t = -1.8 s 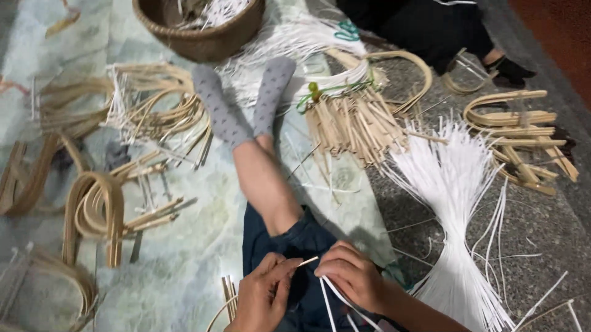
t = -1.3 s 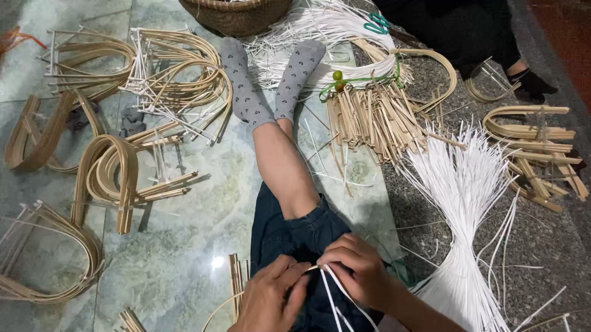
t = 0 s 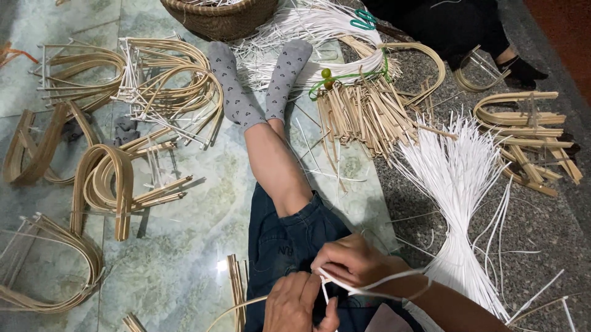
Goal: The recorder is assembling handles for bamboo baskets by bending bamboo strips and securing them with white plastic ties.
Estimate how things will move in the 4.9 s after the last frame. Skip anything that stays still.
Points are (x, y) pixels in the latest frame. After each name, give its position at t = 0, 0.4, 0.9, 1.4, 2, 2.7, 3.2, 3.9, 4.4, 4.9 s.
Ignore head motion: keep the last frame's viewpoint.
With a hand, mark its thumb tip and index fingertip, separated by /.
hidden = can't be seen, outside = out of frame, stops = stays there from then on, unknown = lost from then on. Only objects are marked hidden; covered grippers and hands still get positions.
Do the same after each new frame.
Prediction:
U-shaped bamboo handle with white-wrapped crossbar: (319, 284) (322, 289) (327, 294) (328, 297) (323, 293) (306, 271) (310, 275) (293, 268) (313, 271) (317, 276)
white plastic tie: (374, 288) (334, 265) (338, 253) (345, 260) (334, 308) (339, 258) (313, 251) (346, 268) (320, 244) (335, 244)
left hand: (330, 300)/(318, 273) (316, 296)/(317, 279) (310, 303)/(321, 280) (311, 307)/(323, 280) (308, 301)/(321, 277) (290, 268)/(304, 249) (304, 261)/(311, 248) (284, 239)/(289, 228) (302, 252)/(307, 238) (308, 258)/(315, 246)
right hand: (318, 268)/(319, 266) (329, 266)/(334, 272) (353, 268)/(353, 268) (341, 301)/(338, 296) (356, 323)/(355, 328) (370, 264)/(375, 280) (323, 255)/(321, 248) (429, 324)/(406, 320) (337, 258)/(337, 254) (324, 253)/(324, 242)

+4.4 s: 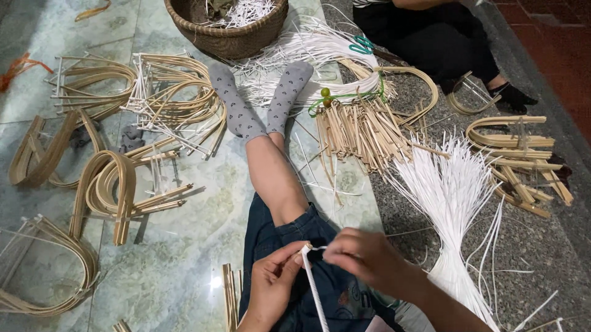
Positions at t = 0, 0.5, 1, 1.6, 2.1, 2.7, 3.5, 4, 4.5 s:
U-shaped bamboo handle with white-wrapped crossbar: (310, 277) (314, 281) (315, 288) (293, 266) (304, 278) (324, 300) (247, 207) hidden hidden
white plastic tie: (319, 248) (333, 250) (329, 274) (296, 243) (300, 271) (317, 282) (311, 115) (254, 249) hidden
left hand: (301, 258)/(306, 245) (306, 263)/(313, 252) (310, 271)/(318, 262) (301, 249)/(307, 239) (306, 270)/(312, 254) (325, 299)/(333, 292) (184, 198)/(187, 182) unknown
right hand: (334, 262)/(334, 259) (322, 258)/(322, 248) (319, 268)/(316, 260) (327, 241)/(317, 222) (325, 265)/(334, 271) (310, 270)/(321, 269) (321, 177)/(315, 204) (299, 301)/(295, 297) (378, 293)/(379, 283)

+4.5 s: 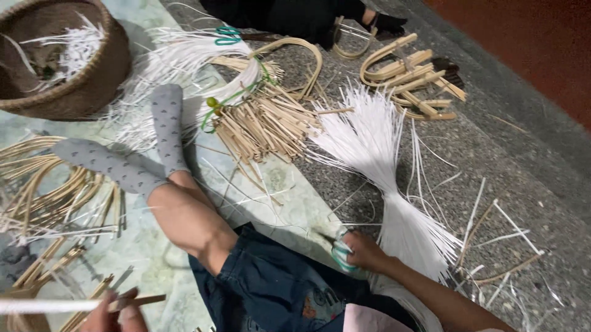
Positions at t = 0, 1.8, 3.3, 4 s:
green-handled scissors: (340, 251) (342, 235) (349, 241) (349, 241)
right hand: (348, 255)/(344, 246) (347, 246)/(352, 245) (271, 184)/(272, 177) (291, 157)/(299, 162)

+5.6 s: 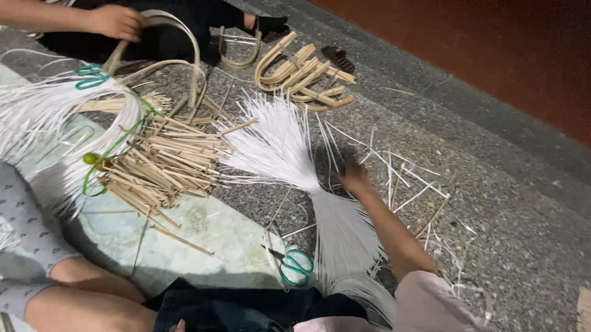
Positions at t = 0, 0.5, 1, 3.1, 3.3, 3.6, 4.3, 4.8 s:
bunch of loose white plastic strips: (334, 152) (366, 156) (318, 116) (421, 209) hidden hidden hidden hidden
long white plastic tie: hidden hidden hidden outside outside (216, 321) outside outside
right hand: (333, 174)/(346, 166) (364, 162)/(362, 158) (330, 122)/(327, 113) (432, 184)/(425, 184) (432, 177)/(422, 174) (282, 247)/(273, 248) outside outside

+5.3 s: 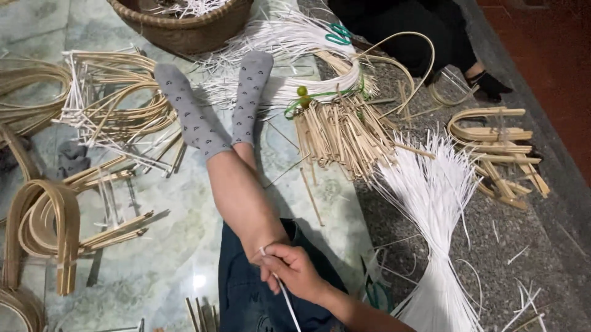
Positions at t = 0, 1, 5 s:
long white plastic tie: (284, 295) outside hidden
left hand: (202, 310)/(193, 293) outside/(176, 320) (209, 256)/(212, 258)
right hand: (268, 257)/(257, 260) (232, 298)/(234, 306) (500, 232)/(499, 227)

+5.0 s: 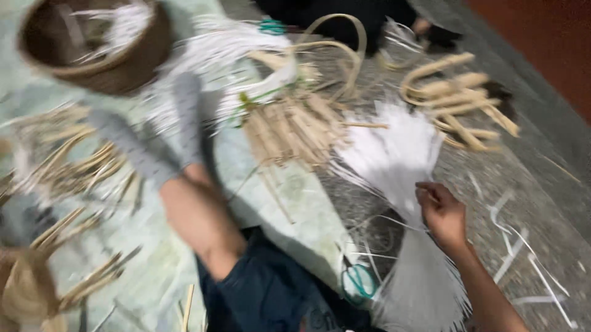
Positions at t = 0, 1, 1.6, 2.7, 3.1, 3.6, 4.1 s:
long white plastic tie: hidden hidden (228, 305) (258, 199) (210, 294) outside outside
short bamboo stick: hidden hidden hidden (247, 186) (171, 308) (152, 330) outside
left hand: (177, 316)/(183, 315) outside outside/(198, 327) (214, 325)/(201, 319) outside/(199, 329) outside outside
right hand: (421, 192)/(420, 186) (241, 251)/(239, 261) (220, 311)/(212, 308) (256, 205)/(255, 201) (216, 293)/(209, 283) outside outside

